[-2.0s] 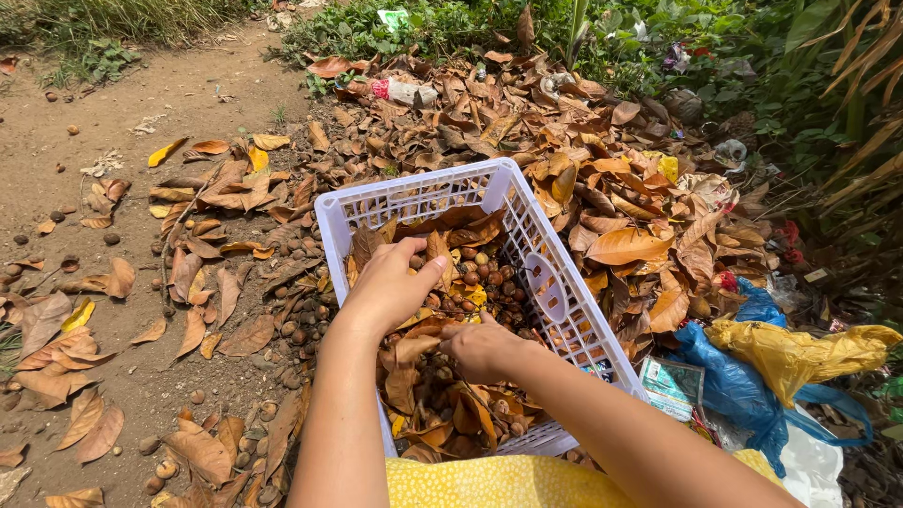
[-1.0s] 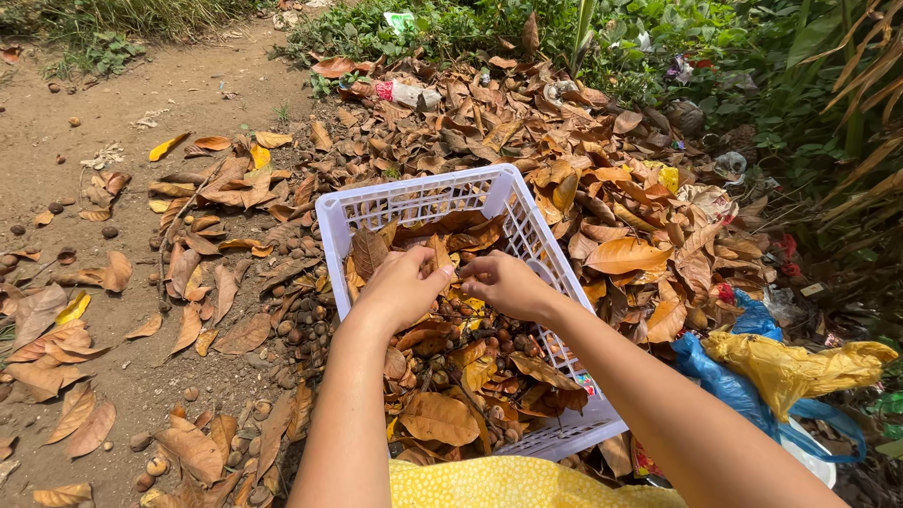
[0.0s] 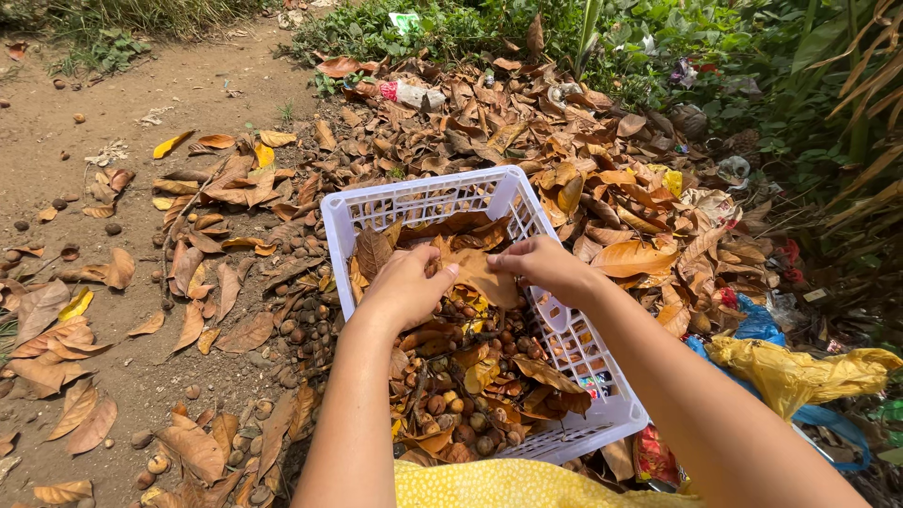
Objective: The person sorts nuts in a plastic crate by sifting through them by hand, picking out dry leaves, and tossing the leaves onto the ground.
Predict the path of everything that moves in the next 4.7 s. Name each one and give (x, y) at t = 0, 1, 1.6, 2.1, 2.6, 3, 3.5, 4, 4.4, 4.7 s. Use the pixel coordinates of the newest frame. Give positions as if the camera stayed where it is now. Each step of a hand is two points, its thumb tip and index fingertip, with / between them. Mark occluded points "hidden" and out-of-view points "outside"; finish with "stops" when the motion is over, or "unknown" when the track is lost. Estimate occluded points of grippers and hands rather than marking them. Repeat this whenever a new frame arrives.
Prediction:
broad tan leaf: (485, 277) (604, 177) (604, 177) (604, 177) (604, 177) (604, 177) (604, 177) hidden hidden hidden
curled brown leaf: hidden hidden (401, 392) (449, 221) (610, 200) stops
left hand: (455, 267)/(432, 252) (434, 250)/(412, 238) (441, 256)/(422, 244) stops
right hand: (491, 262)/(494, 272) (431, 306)/(432, 289) (397, 399)/(411, 404) (486, 219)/(480, 227) (511, 230)/(512, 222) (437, 380)/(403, 371) (463, 361)/(459, 357) (581, 193)/(587, 196) (453, 322)/(454, 310) (448, 373)/(430, 355)

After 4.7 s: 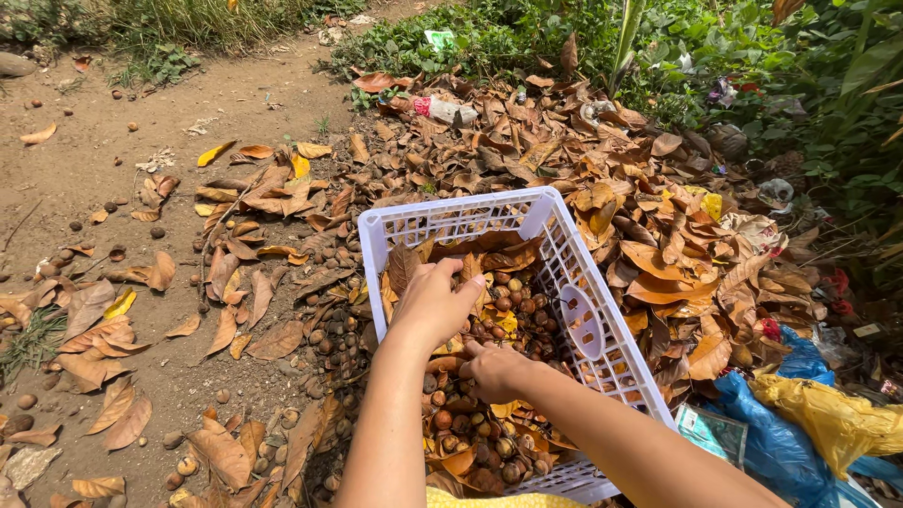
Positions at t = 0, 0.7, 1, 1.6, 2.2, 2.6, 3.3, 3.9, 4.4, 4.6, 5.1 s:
curled yellow-brown leaves: (459, 364) (488, 236) (581, 205) (631, 218) stops
long golden-brown leaf: (579, 405) (579, 405) (579, 405) (579, 405) (577, 426) (581, 388) (673, 219) stops
left hand: (480, 278)/(454, 261) (484, 275)/(459, 260) (485, 278)/(458, 262) (500, 293)/(474, 273) (511, 304)/(488, 275) (509, 303)/(484, 278) (495, 290)/(470, 269) stops
right hand: (476, 394)/(458, 374) (507, 277)/(511, 267) (609, 205)/(606, 218) (534, 282)/(538, 280) (558, 422)/(567, 405) (539, 372)/(555, 360) (560, 253)/(565, 242) (529, 388)/(523, 378) (567, 223)/(580, 213) (628, 209)/(661, 189) (501, 290)/(510, 273)

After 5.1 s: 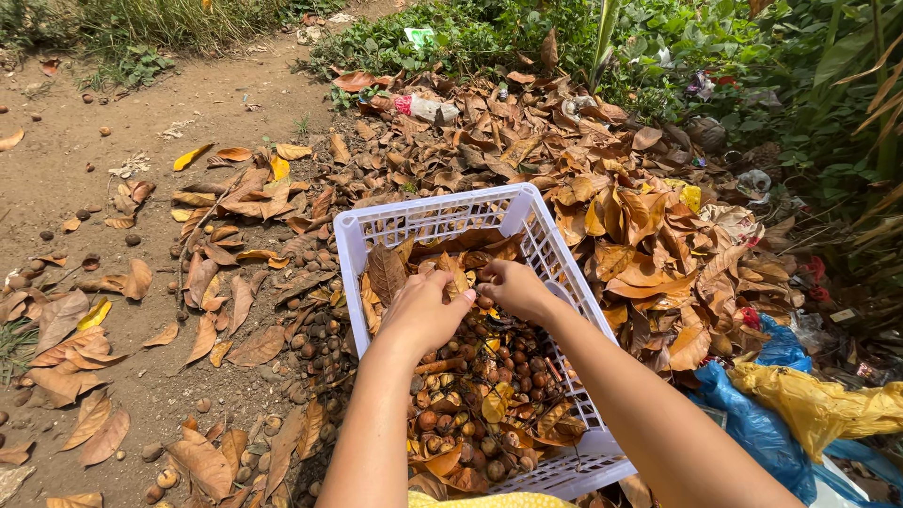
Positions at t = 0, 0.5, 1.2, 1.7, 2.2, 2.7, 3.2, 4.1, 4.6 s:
right hand: (479, 288)/(488, 270) (485, 339)/(488, 332) (436, 326)/(431, 325) (424, 324)/(421, 322) (413, 333)/(405, 325) (447, 275)/(443, 290) (574, 145)/(563, 159) (455, 304)/(455, 309) (419, 331)/(414, 320)

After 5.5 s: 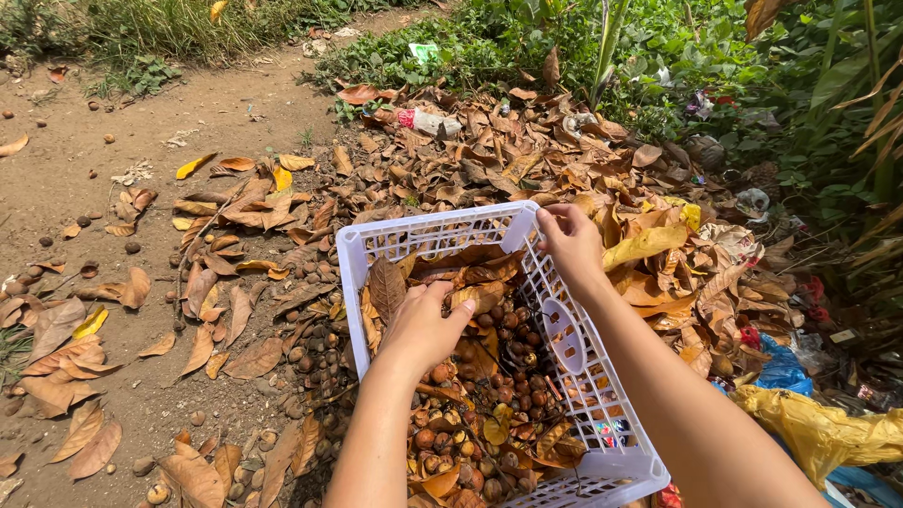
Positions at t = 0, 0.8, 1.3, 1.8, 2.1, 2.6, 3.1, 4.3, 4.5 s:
large yellow leaf: (645, 244) (627, 279) stops
oval orange-brown leaf: hidden hidden hidden (540, 220) (608, 197) (579, 210) stops
right hand: (541, 214)/(546, 211) (469, 385)/(482, 352) (445, 333)/(446, 338) (552, 204)/(548, 213) (620, 190)/(618, 189) (481, 310)/(481, 271) (487, 364)/(474, 315) (481, 384)/(472, 337) (482, 385)/(468, 342)

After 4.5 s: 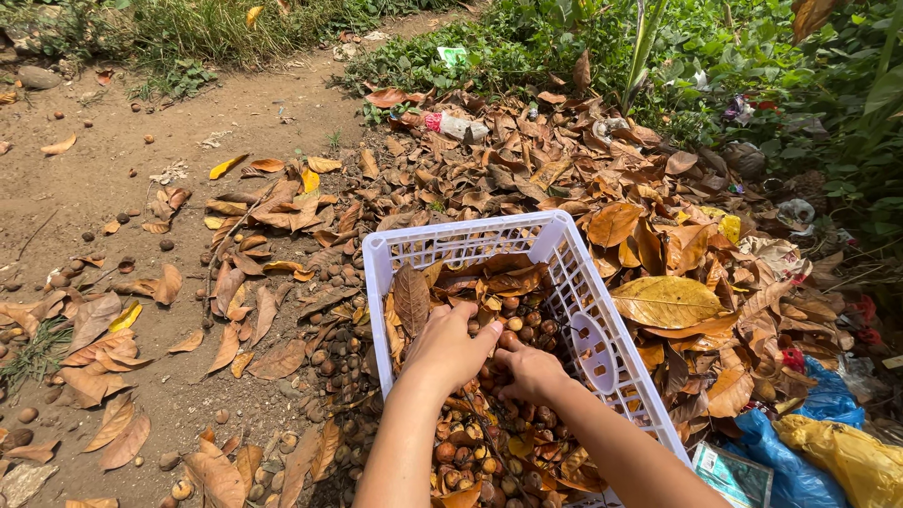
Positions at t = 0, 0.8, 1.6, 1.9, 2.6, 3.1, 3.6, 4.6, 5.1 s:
dark round nuts: hidden hidden hidden hidden hidden (502, 386) (567, 243) hidden hidden
right hand: (506, 398)/(493, 352) (502, 373)/(503, 352) (627, 218)/(687, 198) (592, 216)/(631, 178) (519, 394)/(503, 353) (523, 405)/(491, 379) (552, 262)/(551, 232) (524, 411)/(510, 366) (531, 428)/(506, 380)

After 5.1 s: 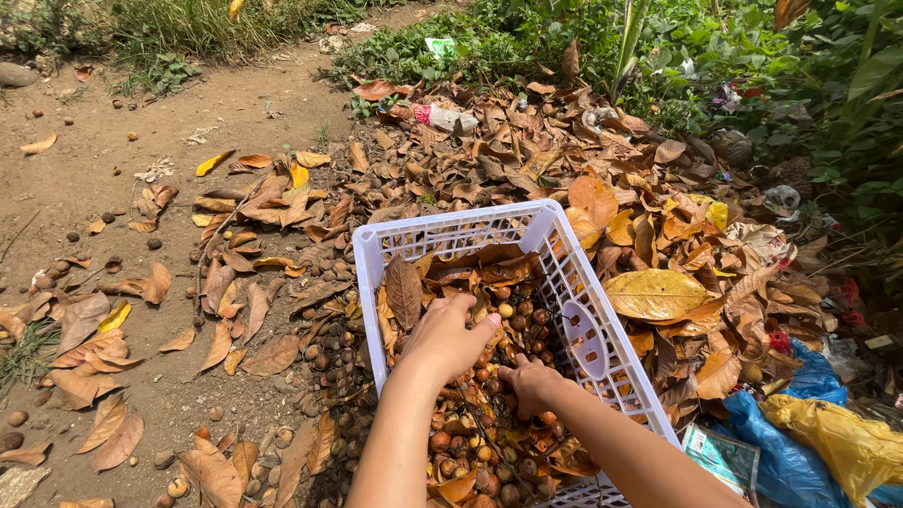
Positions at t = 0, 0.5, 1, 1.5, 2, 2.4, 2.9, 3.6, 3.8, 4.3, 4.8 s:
narrow brown leaf with nuts: hidden (503, 369) (591, 186) (621, 212) hidden hidden hidden hidden hidden hidden hidden
dark nut husks: hidden hidden hidden hidden hidden hidden (513, 404) (515, 332) (554, 260) hidden hidden
right hand: (524, 416)/(499, 371) (515, 384)/(500, 351) (592, 218)/(600, 215) (621, 214)/(643, 209) (546, 393)/(519, 370) (545, 406)/(505, 380) (528, 423)/(504, 388) (512, 360)/(507, 319) (545, 275)/(545, 253) (634, 223)/(653, 207) (455, 377)/(454, 339)

